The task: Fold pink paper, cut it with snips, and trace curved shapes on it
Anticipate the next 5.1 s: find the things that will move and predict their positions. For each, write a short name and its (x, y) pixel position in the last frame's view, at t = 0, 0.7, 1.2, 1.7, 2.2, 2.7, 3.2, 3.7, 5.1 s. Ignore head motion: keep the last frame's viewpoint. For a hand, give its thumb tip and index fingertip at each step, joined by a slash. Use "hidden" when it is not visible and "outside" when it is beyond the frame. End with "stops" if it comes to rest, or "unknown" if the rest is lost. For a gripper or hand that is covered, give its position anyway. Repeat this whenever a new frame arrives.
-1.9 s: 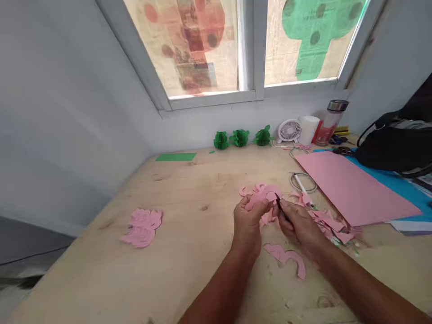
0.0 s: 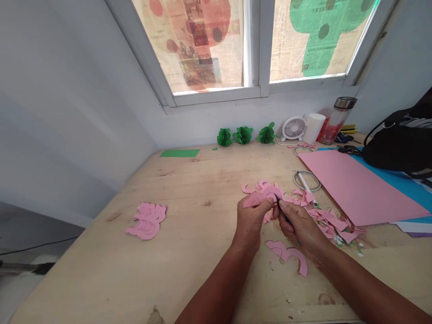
right hand: (280, 201)/(275, 218) (279, 201)/(275, 218) (278, 201)/(274, 219) (278, 201)/(275, 219) (278, 202)/(273, 219) (277, 202)/(273, 220) (276, 203)/(275, 223) (277, 203)/(276, 224) (276, 205)/(276, 227)

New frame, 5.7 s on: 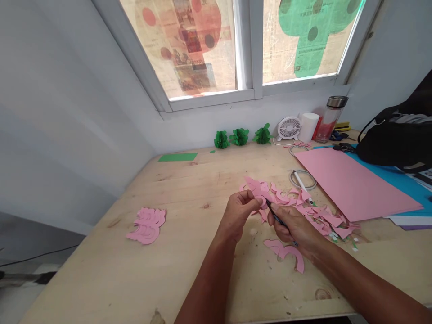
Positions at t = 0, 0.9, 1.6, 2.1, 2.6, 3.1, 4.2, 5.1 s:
pink paper cutout: (259, 191) (262, 189) (262, 189) (263, 189) (264, 189) (266, 189) (268, 191) (269, 193)

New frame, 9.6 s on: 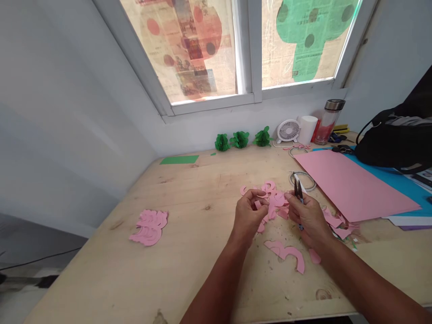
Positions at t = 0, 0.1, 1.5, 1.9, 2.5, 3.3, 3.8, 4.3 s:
pink paper cutout: (273, 201) (272, 202) (266, 195) (267, 195) (267, 195) (263, 188) (268, 189) (270, 190)
small black snips: (298, 192) (298, 192) (287, 201) (295, 192) (294, 193) (276, 209) stops
left hand: (270, 207)/(266, 196) (269, 204)/(262, 193) (263, 194)/(256, 199) (267, 198)/(262, 201) (263, 195)/(257, 201) (260, 192)/(256, 197) (266, 195)/(262, 203) (268, 197)/(262, 205)
right hand: (285, 192)/(288, 198) (283, 193)/(288, 199) (272, 205)/(279, 208) (280, 196)/(285, 203) (280, 196)/(285, 202) (274, 201)/(270, 216) stops

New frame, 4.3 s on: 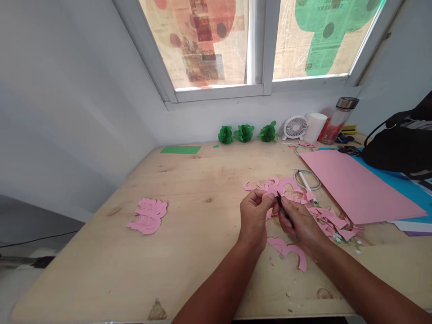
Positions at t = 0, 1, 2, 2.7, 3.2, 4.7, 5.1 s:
pink paper cutout: (279, 187) (280, 188) (282, 188) (282, 189) (282, 190) (281, 191) (267, 185)
left hand: (277, 194)/(269, 202) (278, 194)/(270, 202) (278, 194)/(271, 202) (277, 194)/(271, 201) (276, 195)/(270, 201) (275, 195)/(269, 200) (261, 187)/(256, 192)

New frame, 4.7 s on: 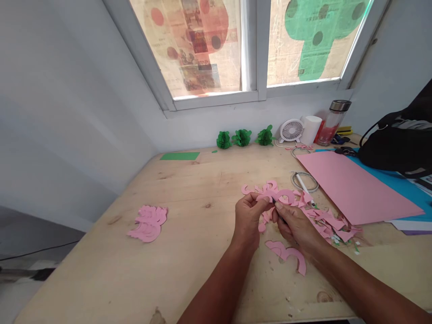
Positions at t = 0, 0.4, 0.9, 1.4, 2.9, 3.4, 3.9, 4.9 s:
pink paper cutout: (277, 194) (263, 189) (273, 198) (277, 200) (269, 189) stops
small black snips: (278, 211) (281, 211) (299, 192) (309, 192) (282, 211) stops
left hand: (271, 198)/(266, 203) (257, 191)/(253, 196) (271, 198)/(265, 198) (275, 202)/(272, 206) (269, 197)/(267, 199) stops
right hand: (274, 204)/(274, 221) (280, 206)/(280, 223) (287, 194)/(285, 199) (293, 190)/(297, 195) (279, 201)/(274, 217) stops

